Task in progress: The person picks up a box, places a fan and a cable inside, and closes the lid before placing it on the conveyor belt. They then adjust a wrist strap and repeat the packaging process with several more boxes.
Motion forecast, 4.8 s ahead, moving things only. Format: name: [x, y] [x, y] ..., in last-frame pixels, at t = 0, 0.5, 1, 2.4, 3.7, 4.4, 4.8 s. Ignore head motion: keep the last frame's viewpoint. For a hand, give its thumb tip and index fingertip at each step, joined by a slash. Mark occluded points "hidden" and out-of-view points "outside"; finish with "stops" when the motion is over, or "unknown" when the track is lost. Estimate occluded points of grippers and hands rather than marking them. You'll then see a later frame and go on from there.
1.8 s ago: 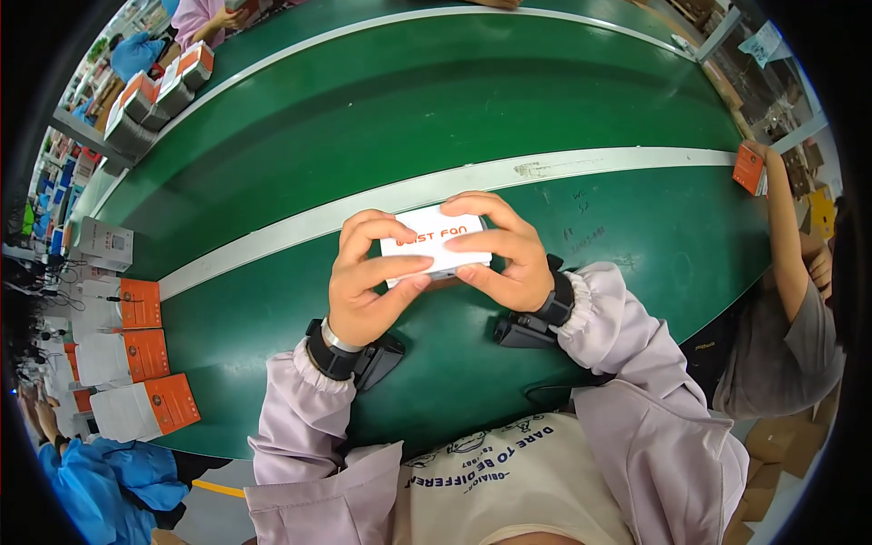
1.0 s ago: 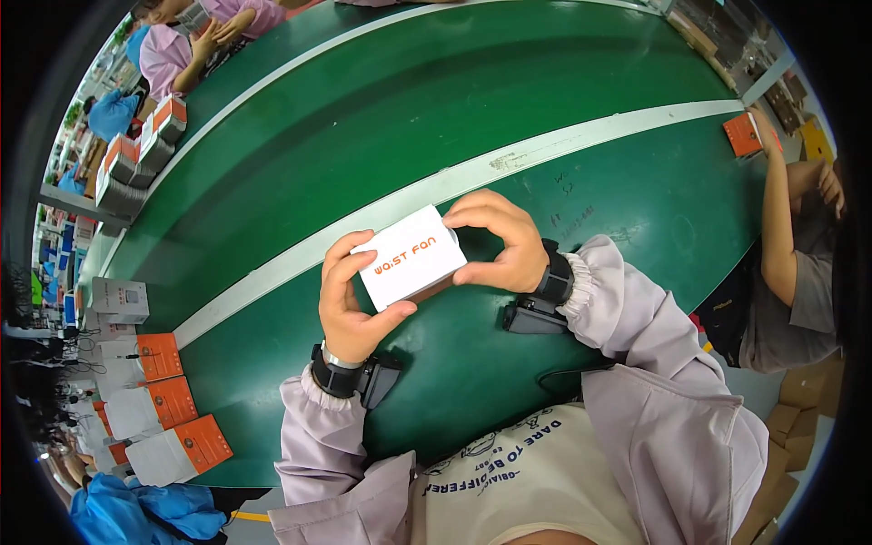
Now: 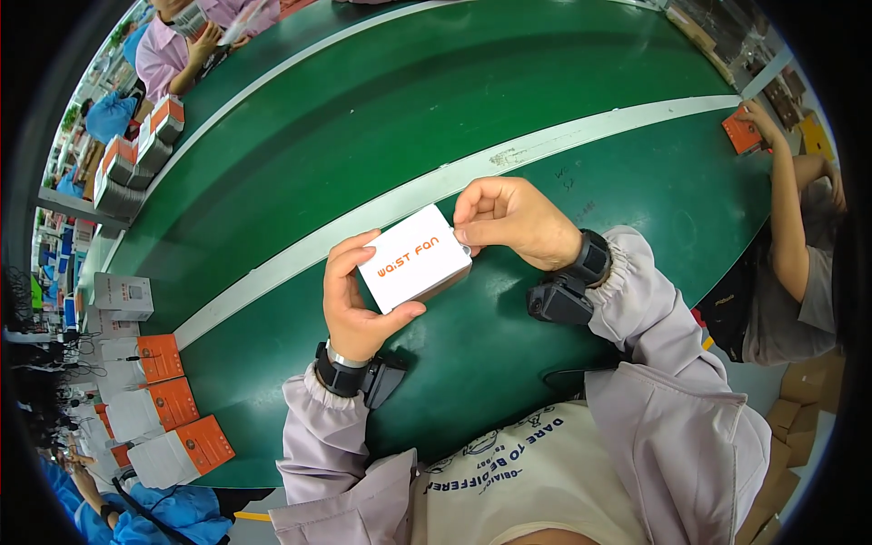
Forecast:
white and orange waist fan box: [413, 260] [405, 267] [407, 265] [396, 264] [393, 262] [395, 268] [396, 268]
left hand: [423, 307]/[369, 247] [424, 310]/[368, 250] [425, 311]/[368, 249] [421, 302]/[368, 246] [421, 300]/[393, 260] stops
right hand: [462, 234]/[459, 226] [464, 254]/[455, 244] [471, 265]/[459, 246] [465, 275]/[458, 263] [451, 276]/[455, 249] [451, 275]/[448, 218] [452, 298]/[442, 257]

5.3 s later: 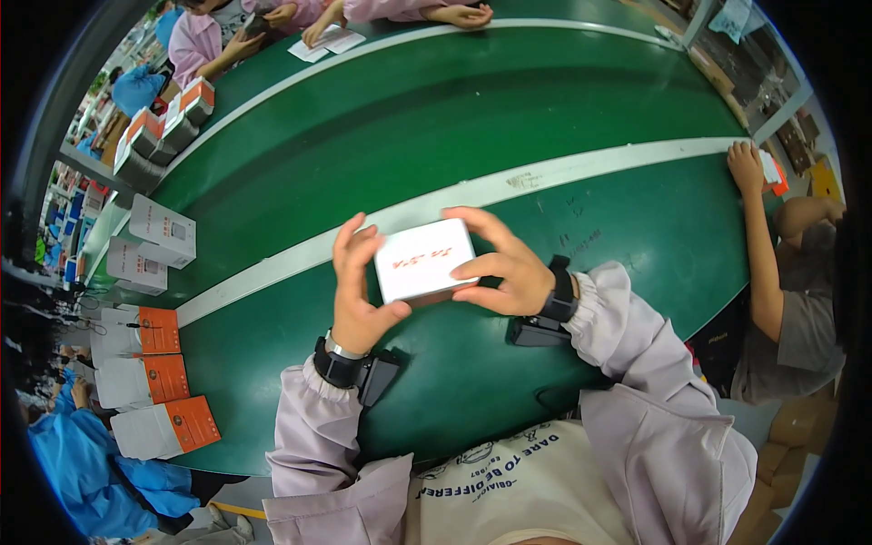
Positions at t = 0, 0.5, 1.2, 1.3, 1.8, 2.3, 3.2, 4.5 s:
white and orange waist fan box: [425, 262] [693, 171] [710, 171] stops
white and orange waist fan box: [162, 230] [162, 230] [162, 230] [166, 230] [254, 214] [160, 321] [163, 483] [93, 449]
left hand: [413, 297]/[383, 239] [204, 287]/[201, 279] [201, 232]/[171, 263] [195, 232]/[170, 263] [308, 227]/[240, 227] [229, 308]/[178, 325] [175, 476]/[178, 500] [195, 432]/[170, 418]
right hand: [465, 290]/[459, 258] [677, 180]/[722, 184] [576, 221]/[574, 206] [576, 220]/[573, 206] [494, 245]/[487, 228] [500, 244]/[491, 229] [508, 241]/[501, 228] [506, 244]/[502, 235]

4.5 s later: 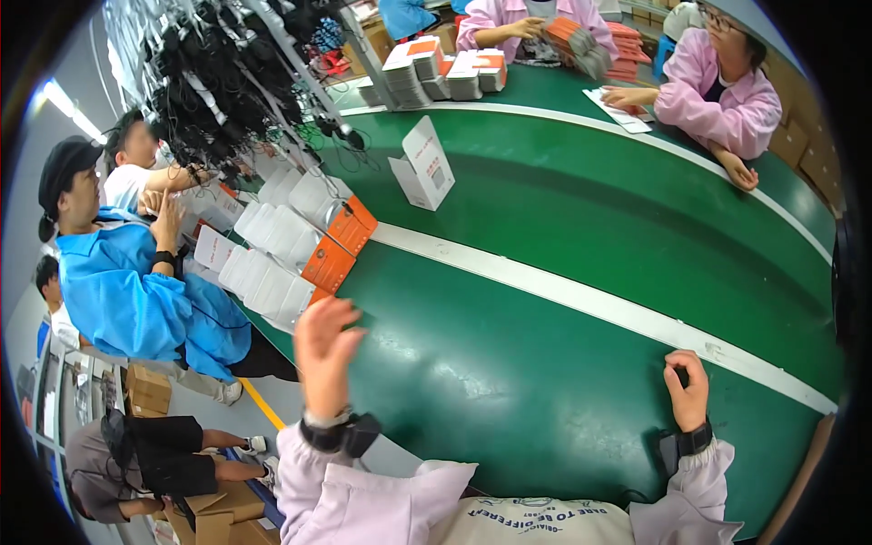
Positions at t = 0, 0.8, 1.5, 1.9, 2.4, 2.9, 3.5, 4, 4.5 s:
white and orange waist fan box: [424, 166] [526, 256] [188, 260] [216, 236] stops
left hand: [342, 329]/[323, 298] [511, 276]/[473, 220] [209, 272]/[178, 282] [247, 290]/[225, 288] [376, 359]/[369, 346] [658, 336]/[661, 317] [668, 351]/[673, 347] stops
right hand: [670, 372]/[673, 364] [653, 348]/[655, 338] [687, 336]/[687, 330] [688, 331]/[688, 328] [671, 329]/[672, 327] [670, 347]/[665, 314] [639, 375]/[638, 350] stops

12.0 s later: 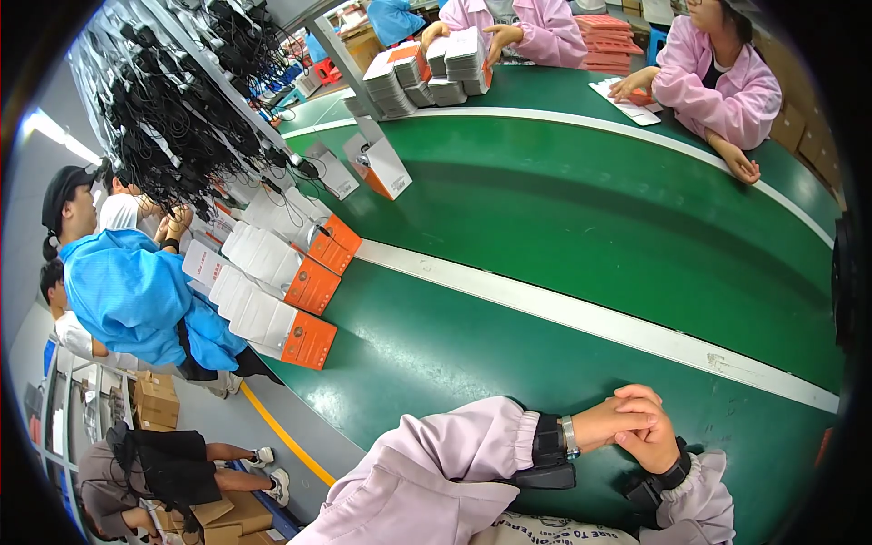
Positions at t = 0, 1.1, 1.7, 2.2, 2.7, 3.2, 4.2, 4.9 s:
white and orange waist fan box: [379, 162] hidden hidden [392, 162] [485, 184] [634, 343] [646, 378] [697, 358]
right hand: [615, 437]/[620, 412] [577, 415]/[581, 388] [586, 398]/[586, 380] [619, 400]/[616, 386] [610, 377]/[613, 351] [612, 377]/[651, 311] [618, 387]/[653, 362] [685, 375]/[696, 366]

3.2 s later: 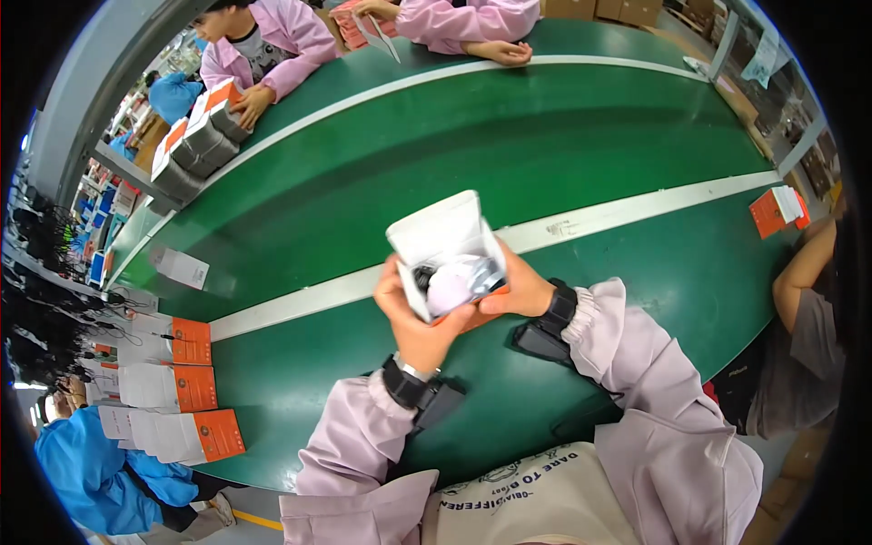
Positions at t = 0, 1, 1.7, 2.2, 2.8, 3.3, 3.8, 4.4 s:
white and orange waist fan box: [450, 266] [469, 289] [536, 238] [676, 209] [683, 206] stops
white and orange waist fan box: [181, 267] [181, 267] [181, 267] [181, 267] [203, 255] [286, 236] [456, 285] [469, 305]
left hand: [475, 305]/[407, 269] [459, 313]/[417, 285] [328, 276]/[333, 265] [213, 291]/[206, 298] [208, 256]/[190, 265] [319, 261]/[264, 245] [457, 342]/[414, 296] [457, 342]/[426, 327]
right hand: [472, 305]/[473, 227] [475, 310]/[489, 269] [545, 258]/[547, 244] [659, 226]/[668, 217] [576, 234]/[575, 236] [517, 260]/[517, 255] [487, 322]/[495, 247] [491, 333]/[497, 289]

